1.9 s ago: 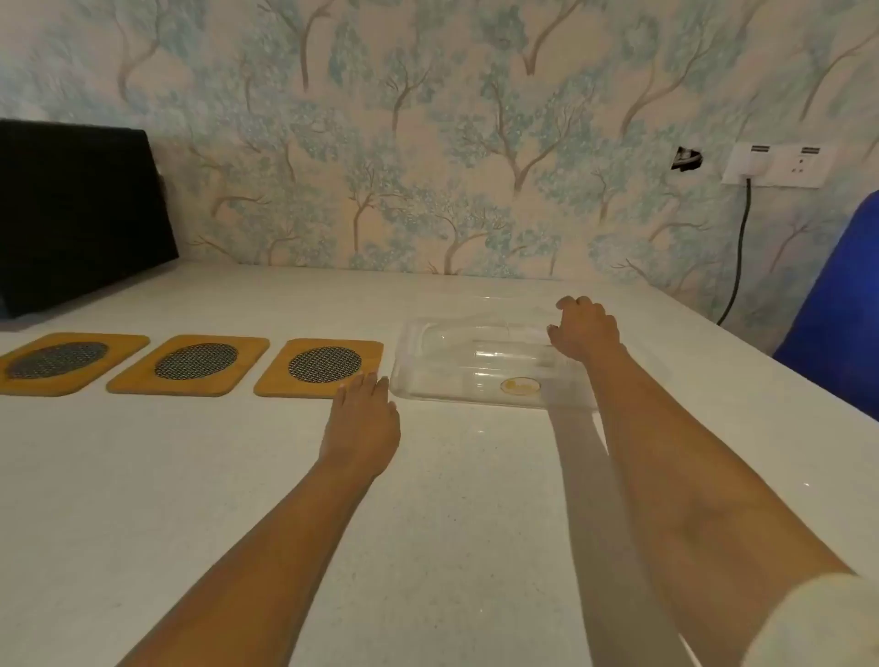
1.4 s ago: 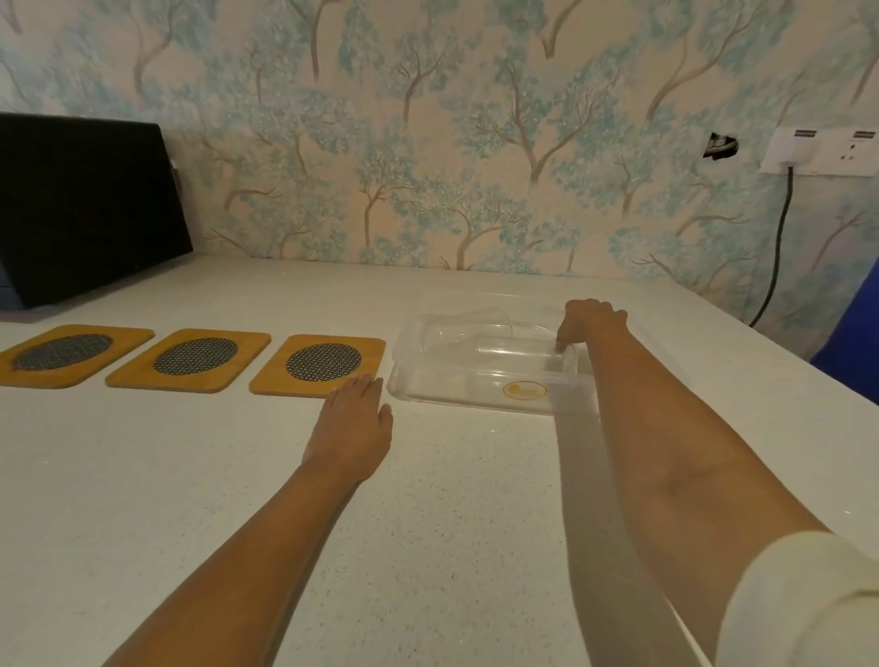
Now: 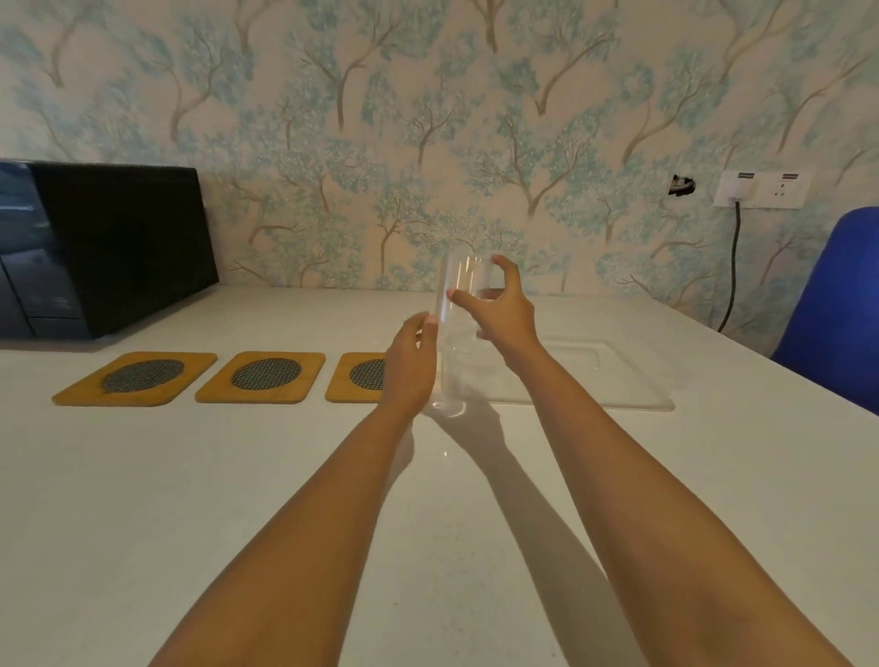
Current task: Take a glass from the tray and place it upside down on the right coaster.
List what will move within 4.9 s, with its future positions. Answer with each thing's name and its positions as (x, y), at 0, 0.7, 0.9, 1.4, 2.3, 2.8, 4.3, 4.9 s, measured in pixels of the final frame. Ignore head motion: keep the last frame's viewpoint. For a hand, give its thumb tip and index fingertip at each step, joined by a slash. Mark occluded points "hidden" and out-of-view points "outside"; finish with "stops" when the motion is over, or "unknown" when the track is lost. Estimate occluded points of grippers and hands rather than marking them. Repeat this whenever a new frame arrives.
clear drinking glass: (460, 303) (379, 313) (366, 309) (366, 317) (373, 339) (382, 339) stops
left hand: (430, 315)/(428, 310) (391, 323)/(349, 291) (373, 297)/(329, 289) (382, 286)/(342, 263) (395, 305)/(352, 287) (404, 310)/(362, 292) (394, 343)/(355, 310) (396, 377)/(367, 345)
right hand: (444, 287)/(488, 258) (410, 294)/(449, 307) (415, 301)/(421, 320) (415, 391)/(427, 377) (419, 405)/(435, 393) (418, 405)/(435, 391) (419, 405)/(436, 391) (427, 413)/(438, 412)

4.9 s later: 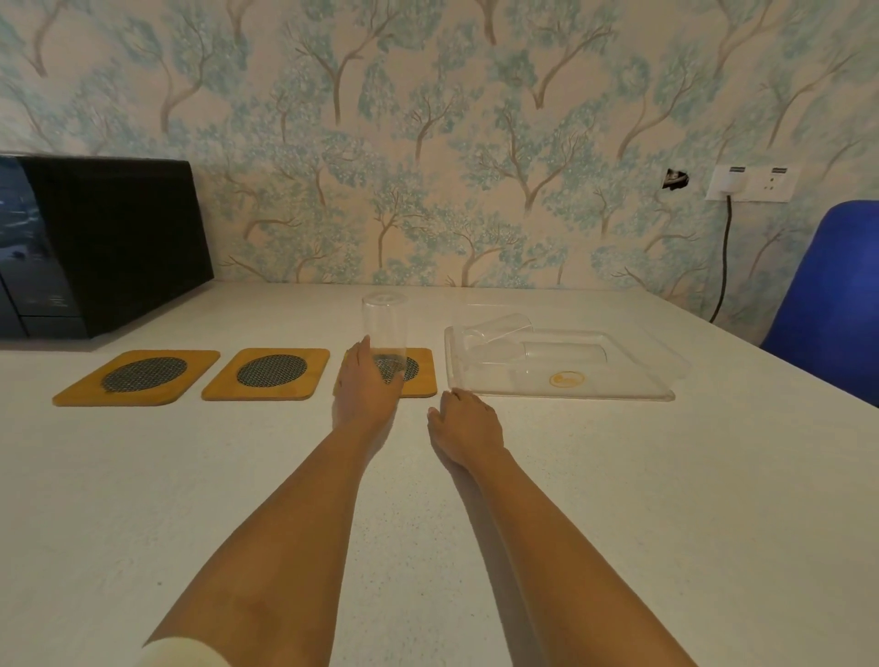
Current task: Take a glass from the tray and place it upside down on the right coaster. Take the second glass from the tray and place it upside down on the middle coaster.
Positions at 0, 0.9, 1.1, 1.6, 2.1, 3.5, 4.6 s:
clear drinking glass: (564, 358) (564, 358) (564, 358) (560, 354) (550, 341) (358, 339) (263, 324)
left hand: (405, 372)/(373, 340) (475, 400)/(450, 375) (476, 399)/(452, 376) (477, 400)/(451, 376) (478, 399)/(452, 375) (343, 321)/(316, 333) (288, 306)/(232, 277)
right hand: (436, 407)/(445, 406) (553, 359)/(550, 332) (542, 358)/(543, 341) (537, 357)/(538, 344) (530, 340)/(543, 326) (412, 395)/(434, 363) (433, 404)/(445, 395)

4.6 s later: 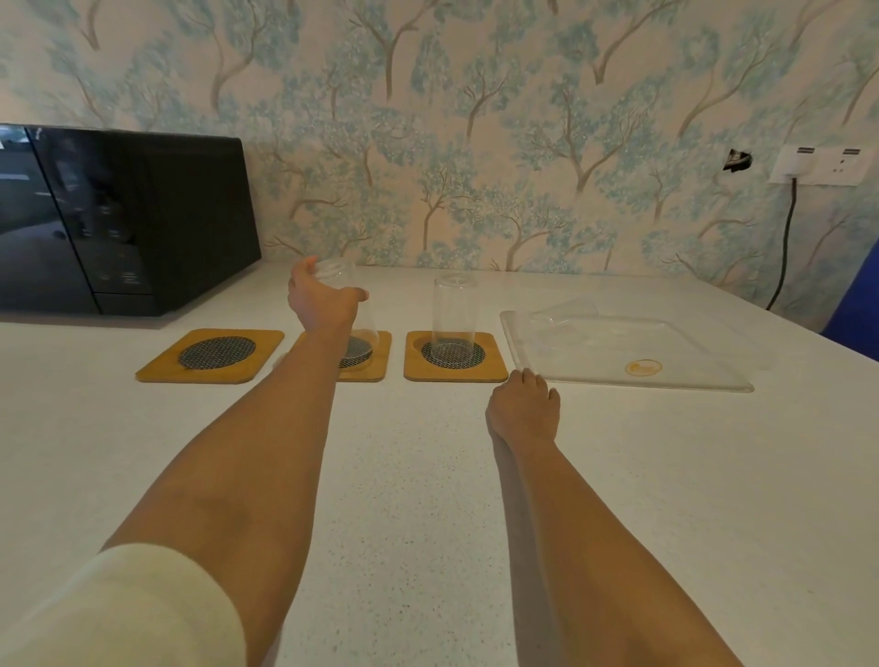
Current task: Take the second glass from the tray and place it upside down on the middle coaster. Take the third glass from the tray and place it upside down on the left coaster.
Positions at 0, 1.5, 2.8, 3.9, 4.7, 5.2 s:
clear drinking glass: (563, 318) (563, 318) (563, 318) (563, 318) (568, 301) (597, 274)
left hand: (367, 287)/(310, 257) (371, 310)/(304, 281) (472, 353)/(469, 325) (510, 363)/(497, 349) (510, 365)/(497, 352) (504, 381)/(493, 364)
right hand: (506, 389)/(514, 381) (505, 387)/(515, 380) (554, 362)/(547, 349) (587, 330)/(552, 294) (564, 320)/(581, 280) (569, 274)/(606, 262)

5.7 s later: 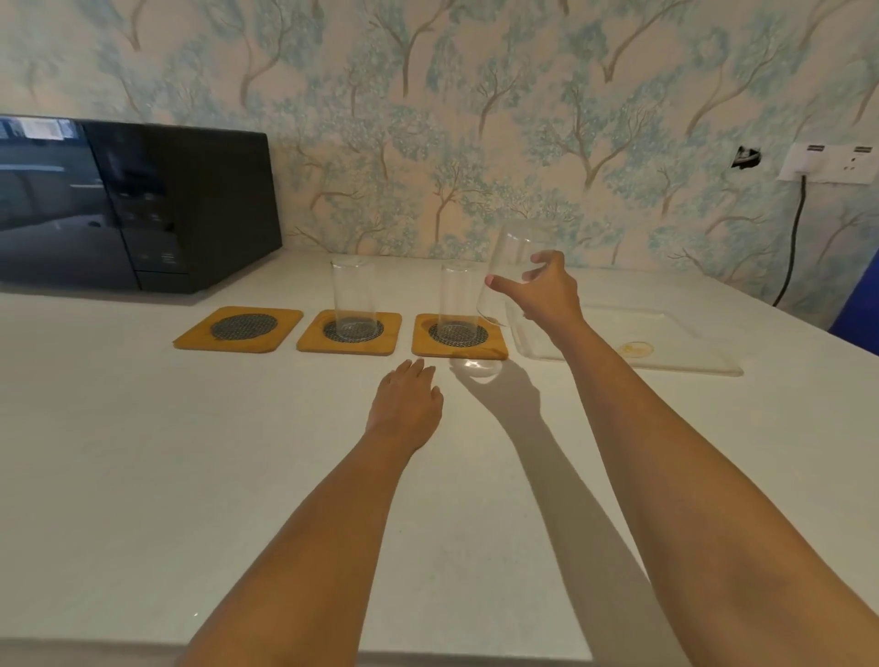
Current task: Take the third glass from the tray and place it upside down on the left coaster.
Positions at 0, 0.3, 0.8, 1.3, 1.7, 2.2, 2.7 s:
clear drinking glass: (514, 272) (444, 267) (317, 269) (255, 266) (239, 270) (235, 284) (232, 290)
left hand: (437, 381)/(429, 356) (345, 382)/(336, 354) (228, 372)/(214, 349) (195, 351)/(177, 337) (196, 352)/(178, 339) stops
right hand: (485, 274)/(530, 258) (413, 270)/(460, 249) (285, 271)/(335, 249) (227, 271)/(275, 248) (212, 274)/(259, 250) (209, 288)/(256, 266) (207, 293)/(254, 270)

